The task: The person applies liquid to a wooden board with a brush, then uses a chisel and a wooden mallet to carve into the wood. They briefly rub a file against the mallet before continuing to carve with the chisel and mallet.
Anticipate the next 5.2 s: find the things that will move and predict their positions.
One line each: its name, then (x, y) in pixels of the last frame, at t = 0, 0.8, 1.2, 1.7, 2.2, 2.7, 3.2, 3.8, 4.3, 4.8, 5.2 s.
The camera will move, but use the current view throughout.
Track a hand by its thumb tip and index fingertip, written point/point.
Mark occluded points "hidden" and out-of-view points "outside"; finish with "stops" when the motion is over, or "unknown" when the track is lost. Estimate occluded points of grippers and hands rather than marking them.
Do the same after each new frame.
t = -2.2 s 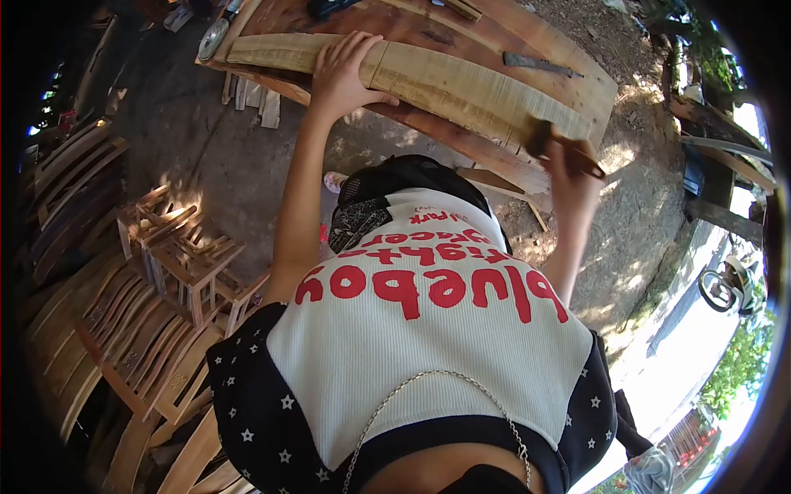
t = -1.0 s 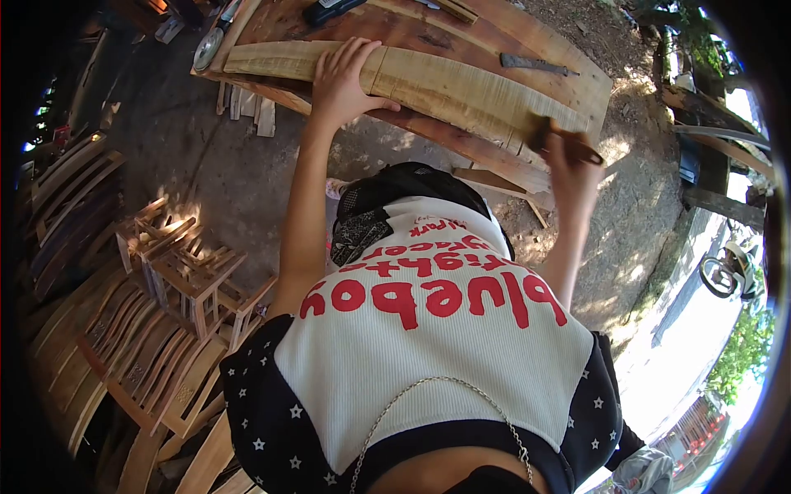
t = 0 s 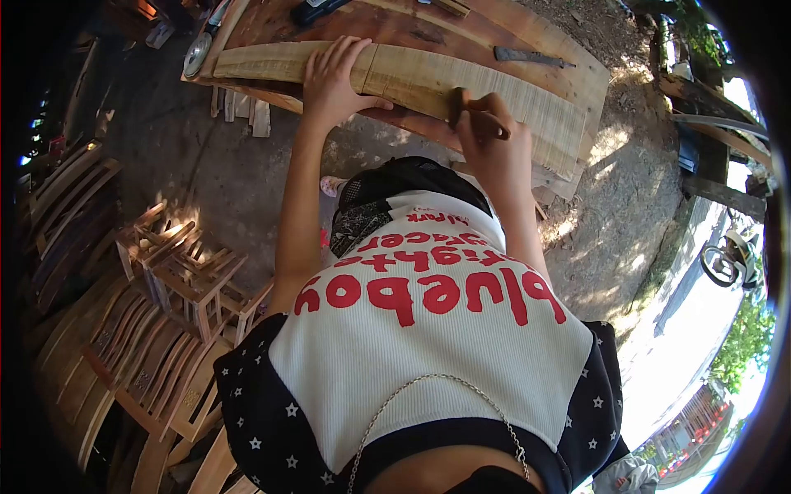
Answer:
wooden-handled paintbrush: (476, 116) (576, 154) (455, 98) (522, 110) (573, 122) (578, 110) (503, 79) (412, 58) (225, 41) (264, 40) (344, 47)
right hand: (476, 117)/(484, 118) (563, 142)/(563, 155) (468, 97)/(476, 103) (528, 110)/(525, 107) (565, 117)/(566, 113) (562, 100)/(558, 100) (488, 73)/(491, 80) (408, 69)/(419, 57) (477, 74)/(478, 80) stops

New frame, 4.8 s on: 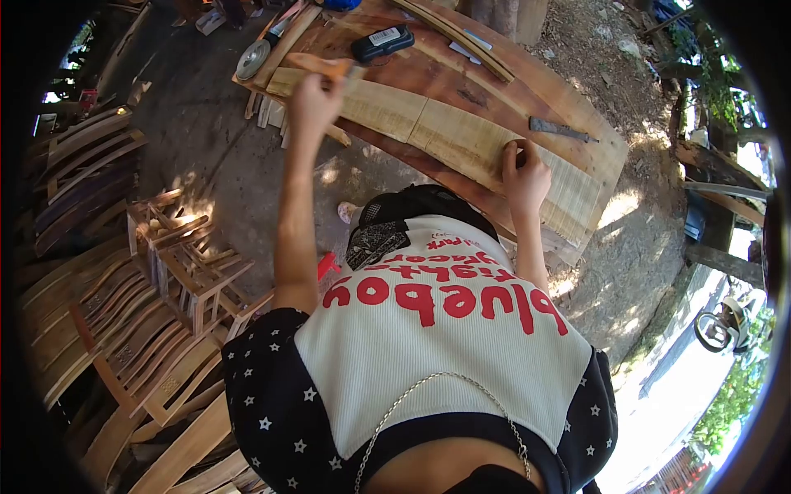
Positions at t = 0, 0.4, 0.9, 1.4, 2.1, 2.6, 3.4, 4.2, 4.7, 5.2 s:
wooden-handled paintbrush: (326, 68) (401, 97) (387, 92) (370, 88) (392, 121) (384, 114) (296, 75) (440, 116) (507, 154) (580, 214)
left hand: (342, 80)/(336, 78) (401, 103)/(397, 94) (382, 102)/(375, 101) (374, 98)/(365, 102) (396, 126)/(395, 114) (383, 120)/(387, 104) (315, 85)/(304, 89) (451, 131)/(438, 124) (491, 157)/(487, 147) (459, 178)/(456, 106)
right hand: (512, 144)/(512, 149) (510, 144)/(511, 148) (511, 144)/(511, 149) (511, 144)/(511, 148) (512, 145)/(513, 149) (511, 144)/(512, 148) (511, 143)/(512, 144) (510, 143)/(510, 145) (481, 177)/(506, 137) (576, 202)/(572, 210)

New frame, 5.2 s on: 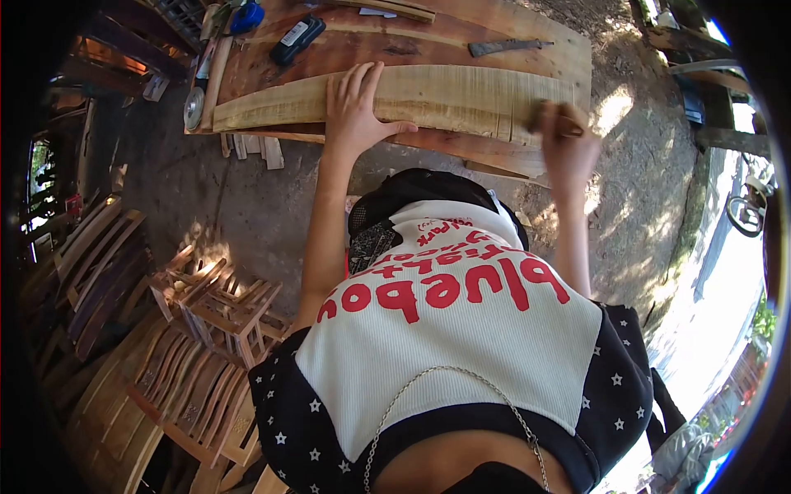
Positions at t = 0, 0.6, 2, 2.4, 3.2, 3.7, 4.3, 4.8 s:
wooden-handled paintbrush: (555, 121) (546, 135) (463, 94) (459, 86) (583, 99) (594, 119) (558, 121) (603, 152)
right hand: (545, 110)/(545, 120) (534, 124)/(536, 133) (458, 84)/(465, 90) (458, 78)/(460, 75) (568, 79)/(562, 90) (583, 101)/(573, 111) (550, 105)/(545, 121) (604, 136)/(594, 143)

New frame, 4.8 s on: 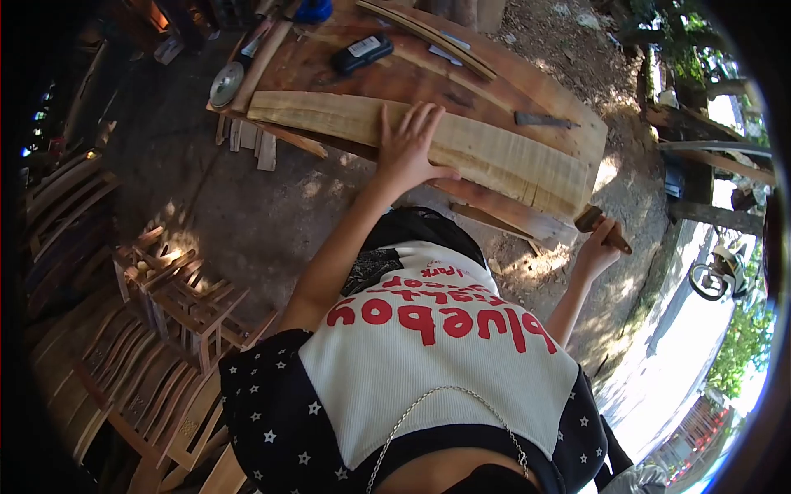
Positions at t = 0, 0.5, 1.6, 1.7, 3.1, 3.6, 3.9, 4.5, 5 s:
wooden-handled paintbrush: (602, 227) (607, 227) (452, 96) stops
wide chisel with round wooden handle: hidden (218, 46) (218, 46) (218, 46) (272, 65) (382, 174) (477, 177) (483, 167) (464, 158)
bunch of long wooden slats (makeshift mallet): (431, 35) (431, 35) (431, 35) (431, 35) (431, 35) (429, 31) (467, 39) (674, 237) (626, 249)
left hand: (458, 177)/(441, 108) (423, 151)/(422, 113) (210, 90)/(214, 83) (213, 65)/(215, 60) (280, 85)/(262, 52) (383, 179)/(390, 150) (473, 187)/(499, 169) (500, 180)/(495, 161) (484, 176)/(480, 158)
right hand: (609, 217)/(599, 221) (617, 216)/(603, 218) (504, 122)/(521, 117) (503, 128)/(515, 123) (490, 97)/(497, 85) (473, 58)/(480, 49) (504, 82)/(516, 74) (649, 242)/(641, 231) (593, 246)/(579, 241)

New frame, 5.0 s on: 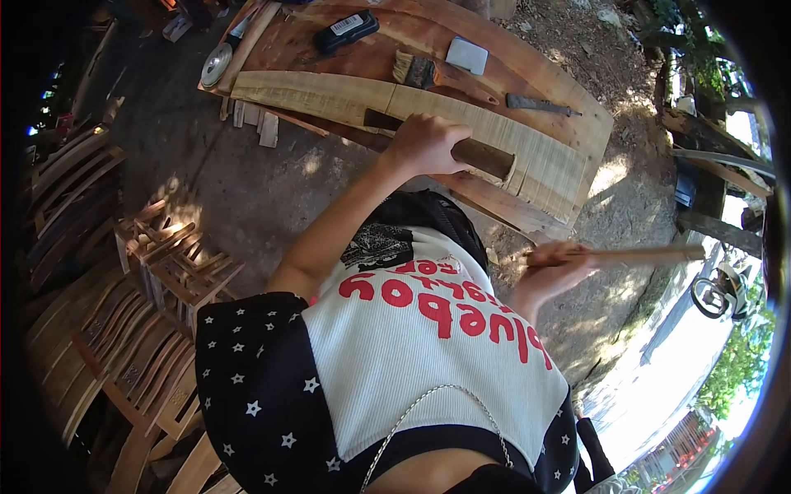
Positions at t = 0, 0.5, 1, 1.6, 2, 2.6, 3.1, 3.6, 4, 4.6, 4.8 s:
wide chisel with round wooden handle: (440, 141) (413, 123) (414, 119) (412, 120) (412, 121) (392, 115) (342, 96) (322, 81) (308, 64) (350, 91) (389, 103)
bunch of long wooden slats (makeshift mallet): (618, 256) (540, 145) (534, 137) (544, 155) (563, 162) (499, 198) (504, 133) (404, 106) (400, 95) (425, 103) (449, 158)
left hand: (463, 162)/(460, 141) (438, 142)/(431, 121) (440, 134)/(434, 117) (440, 138)/(435, 118) (437, 138)/(432, 121) (413, 134)/(404, 114) (370, 109)/(364, 87) (348, 91)/(343, 71) (331, 72)/(325, 56) (361, 90)/(399, 73) (399, 110)/(432, 102)
right hand: (580, 248)/(564, 241) (505, 194)/(493, 196) (503, 186)/(489, 191) (547, 203)/(507, 183) (554, 202)/(538, 181) (473, 200)/(479, 194) (436, 176)/(439, 172) (388, 161)/(393, 161) (370, 152)/(378, 153) (434, 166)/(448, 160) (479, 219)/(474, 179)

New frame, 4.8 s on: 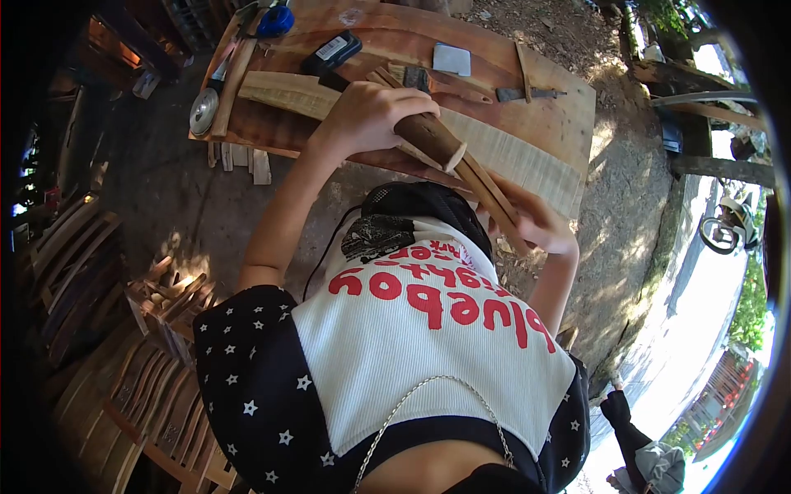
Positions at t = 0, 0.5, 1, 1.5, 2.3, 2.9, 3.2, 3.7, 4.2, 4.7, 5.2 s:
wide chisel with round wooden handle: (398, 119) (497, 153) (455, 152) (408, 122) (327, 90) (299, 78) (296, 67) (410, 111) (455, 123) (403, 92) (352, 79)
bunch of long wooden slats (makeshift mallet): (460, 161) (582, 222) (640, 247) (545, 210) (423, 120) (372, 110) (371, 102) (521, 120) (623, 233) (482, 150) (511, 134)
left hand: (407, 124)/(439, 112) (511, 169)/(535, 148) (477, 170)/(474, 157) (429, 138)/(426, 124) (350, 101)/(347, 84) (325, 81)/(319, 65) (321, 68)/(314, 54) (428, 123)/(428, 107) (477, 144)/(473, 131) (433, 103)/(425, 92) (381, 86)/(372, 74)
right hand: (505, 212)/(490, 176) (558, 198)/(557, 165) (644, 252)/(628, 231) (518, 189)/(508, 187) (416, 138)/(414, 143) (365, 121)/(371, 126) (361, 112)/(375, 118) (515, 136)/(517, 128) (628, 234)/(615, 211) (487, 172)/(484, 176) (482, 140)/(468, 142)

